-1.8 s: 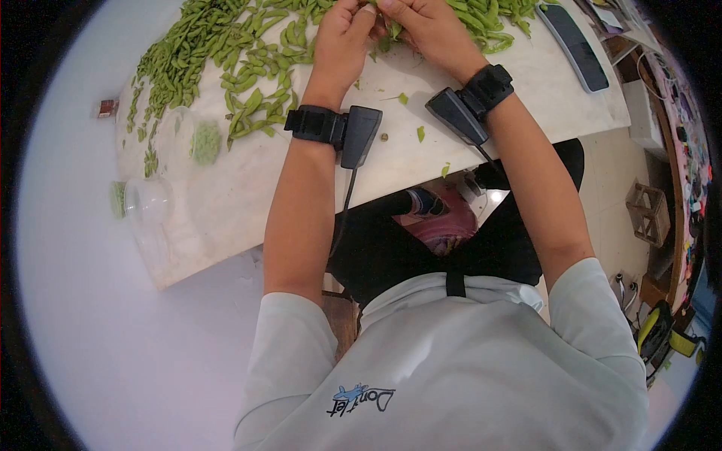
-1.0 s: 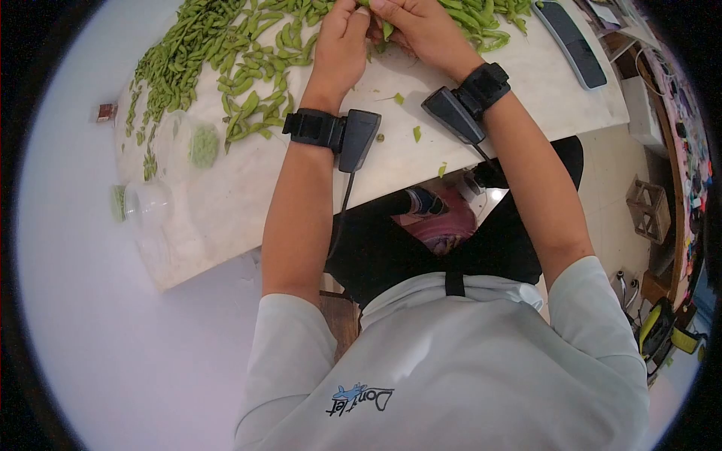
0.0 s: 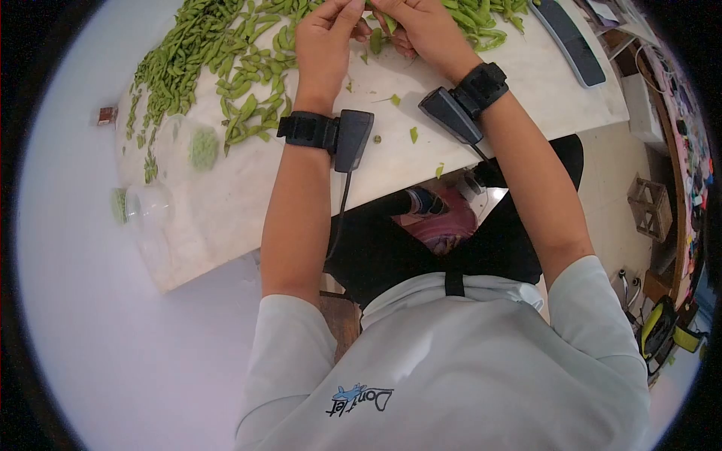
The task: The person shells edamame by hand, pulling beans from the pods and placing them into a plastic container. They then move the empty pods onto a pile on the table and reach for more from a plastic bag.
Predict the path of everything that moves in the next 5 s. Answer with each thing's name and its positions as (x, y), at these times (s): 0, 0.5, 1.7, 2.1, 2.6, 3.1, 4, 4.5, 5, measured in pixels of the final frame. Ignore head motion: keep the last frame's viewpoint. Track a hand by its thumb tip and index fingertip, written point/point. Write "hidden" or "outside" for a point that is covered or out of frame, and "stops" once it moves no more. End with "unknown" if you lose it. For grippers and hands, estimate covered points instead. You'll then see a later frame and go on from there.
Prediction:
right hand: outside/(384, 24) outside/(375, 28) outside/(383, 21) outside/(372, 18) outside/(384, 26) (364, 4)/(374, 35) outside/(384, 29) outside/(380, 30) outside/(386, 28)

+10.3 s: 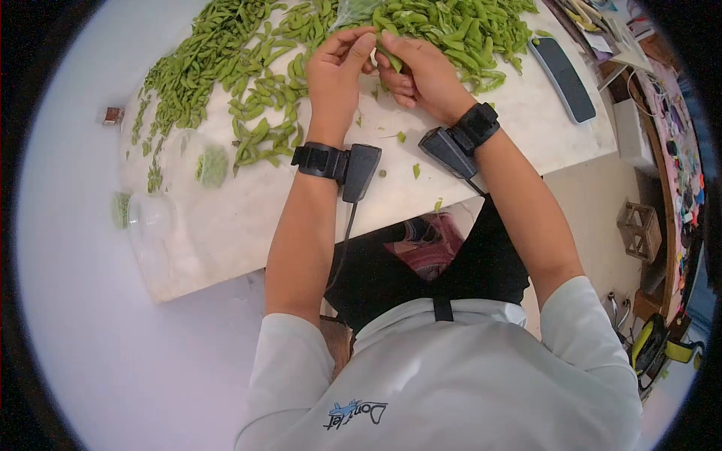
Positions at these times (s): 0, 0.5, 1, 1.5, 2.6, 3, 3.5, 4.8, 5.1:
left hand: (372, 40)/(375, 33) (379, 46)/(378, 31) (375, 47)/(373, 29) (375, 49)/(374, 31) (376, 46)/(374, 30) (375, 46)/(373, 30) (371, 47)/(370, 31) (364, 48)/(368, 32) (361, 50)/(364, 36)
right hand: (384, 37)/(390, 70) (393, 34)/(402, 67) (388, 37)/(398, 69) (389, 37)/(400, 67) (392, 34)/(403, 68) (392, 35)/(403, 68) (382, 43)/(392, 75) (377, 49)/(379, 76) (376, 51)/(382, 78)

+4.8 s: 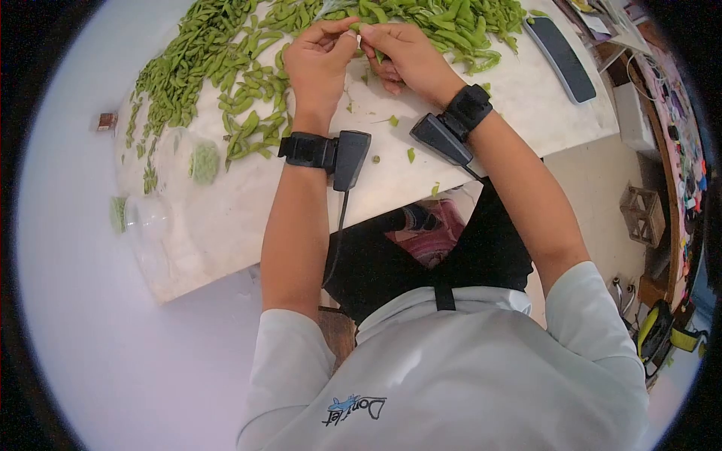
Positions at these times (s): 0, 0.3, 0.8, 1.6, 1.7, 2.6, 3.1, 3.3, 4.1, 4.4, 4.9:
right hand: (362, 31)/(366, 59) (362, 34)/(369, 61) (366, 28)/(371, 56) (371, 20)/(377, 53) (372, 20)/(377, 50) (374, 17)/(383, 46) (374, 20)/(381, 47) (374, 20)/(381, 47) (367, 27)/(375, 56) (366, 27)/(374, 58) (380, 17)/(400, 47)

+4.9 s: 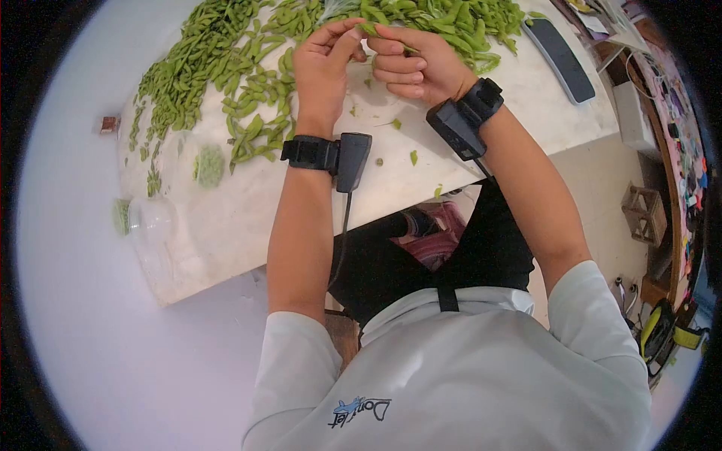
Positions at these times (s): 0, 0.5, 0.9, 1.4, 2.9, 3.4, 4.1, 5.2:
green edamame pod: (378, 34) (384, 30) (362, 30) (357, 33) (363, 33) (363, 35) (367, 30) (374, 17)
left hand: (354, 31)/(360, 23) (349, 25)/(355, 14) (352, 27)/(352, 22) (348, 29)/(353, 35) (349, 28)/(355, 37) (350, 31)/(364, 27) (359, 32)/(361, 22) (311, 25)/(311, 27)
right hand: (382, 22)/(402, 51) (382, 19)/(403, 48) (367, 29)/(372, 60) (362, 39)/(362, 69) (367, 34)/(367, 66) (371, 34)/(376, 67) (379, 28)/(399, 59) (389, 16)/(394, 43)

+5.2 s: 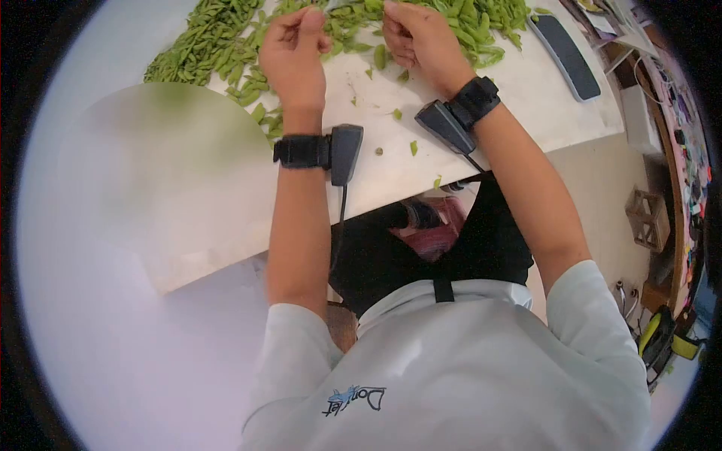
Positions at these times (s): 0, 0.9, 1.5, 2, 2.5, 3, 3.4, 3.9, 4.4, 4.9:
green edamame pod: (376, 8) (362, 15) (348, 22) (349, 23) (342, 21) (349, 31) (351, 34) (354, 29) (359, 23) (362, 17)
left hand: (313, 15)/(314, 18) (337, 18)/(343, 12) (346, 25)/(350, 24) (346, 27)/(350, 23) (345, 29)/(346, 31) (329, 24)/(351, 28) (332, 22)/(359, 27) (343, 18)/(359, 27) (350, 20)/(365, 19) (354, 22)/(349, 8)
right hand: (391, 7)/(396, 34) (372, 20)/(358, 42) (355, 43)/(369, 65) (355, 41)/(362, 57) (354, 45)/(367, 58) (351, 48)/(367, 66) (355, 48)/(359, 68) (356, 42)/(360, 53) (374, 20)/(379, 50) (382, 11)/(397, 39)

